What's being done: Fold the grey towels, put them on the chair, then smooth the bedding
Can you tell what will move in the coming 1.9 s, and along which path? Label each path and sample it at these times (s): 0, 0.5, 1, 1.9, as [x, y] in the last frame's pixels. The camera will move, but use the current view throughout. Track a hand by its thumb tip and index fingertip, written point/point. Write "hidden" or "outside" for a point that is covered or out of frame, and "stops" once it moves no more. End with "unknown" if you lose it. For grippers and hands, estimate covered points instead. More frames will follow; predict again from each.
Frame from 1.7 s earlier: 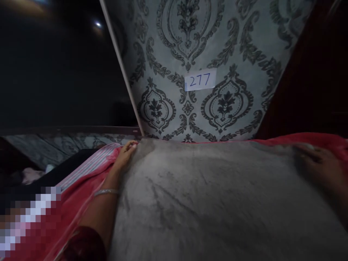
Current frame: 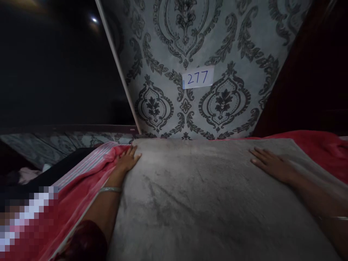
left hand: [142, 154]/[138, 147] [167, 193]/[167, 175] [82, 237]/[94, 210] outside
right hand: [251, 159]/[248, 150] [242, 203]/[235, 184] outside unknown

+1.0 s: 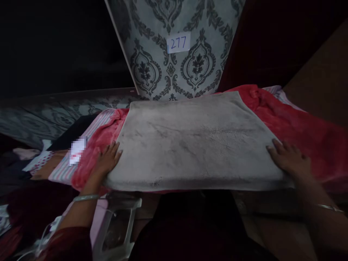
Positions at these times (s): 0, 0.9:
left hand: [120, 149]/[120, 140] [122, 168]/[118, 160]
right hand: [267, 145]/[271, 139] [262, 161]/[264, 153]

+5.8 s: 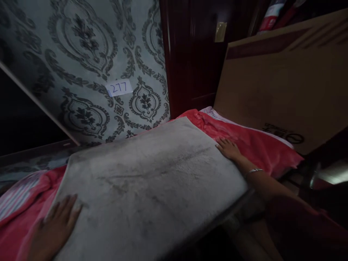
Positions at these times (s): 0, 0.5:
right hand: [216, 145]/[215, 139] [224, 156]/[224, 150]

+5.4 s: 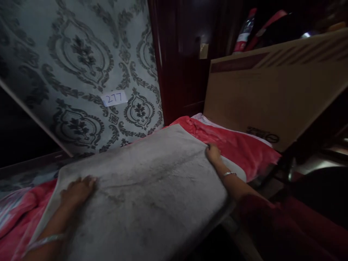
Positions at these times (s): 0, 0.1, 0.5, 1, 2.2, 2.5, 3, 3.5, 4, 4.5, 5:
grey towel: [147, 190] [145, 191] [145, 192] [147, 184] [147, 182] [148, 184] [151, 187] [149, 185] [147, 184] [150, 182] [152, 180]
right hand: [208, 148]/[206, 144] [207, 147]/[205, 144] [205, 146]/[204, 145] [191, 137]/[191, 137] [178, 126]/[180, 126] [178, 124]/[179, 125] [182, 128]/[182, 128] [189, 132]/[187, 132] [214, 149]/[214, 150] [235, 162]/[235, 159] [251, 186]/[251, 191]

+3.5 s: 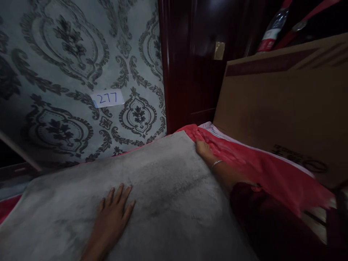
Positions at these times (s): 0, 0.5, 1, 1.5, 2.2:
grey towel: [141, 210] [137, 211] [141, 210] [143, 211] [129, 235]
left hand: [131, 203]/[129, 188] [131, 199]/[130, 185] [133, 196]/[131, 182] [135, 195]/[131, 182] outside/[130, 251]
right hand: [197, 144]/[194, 144] [230, 173]/[230, 173] [265, 198]/[263, 193] [297, 249]/[292, 253] [300, 253]/[297, 257]

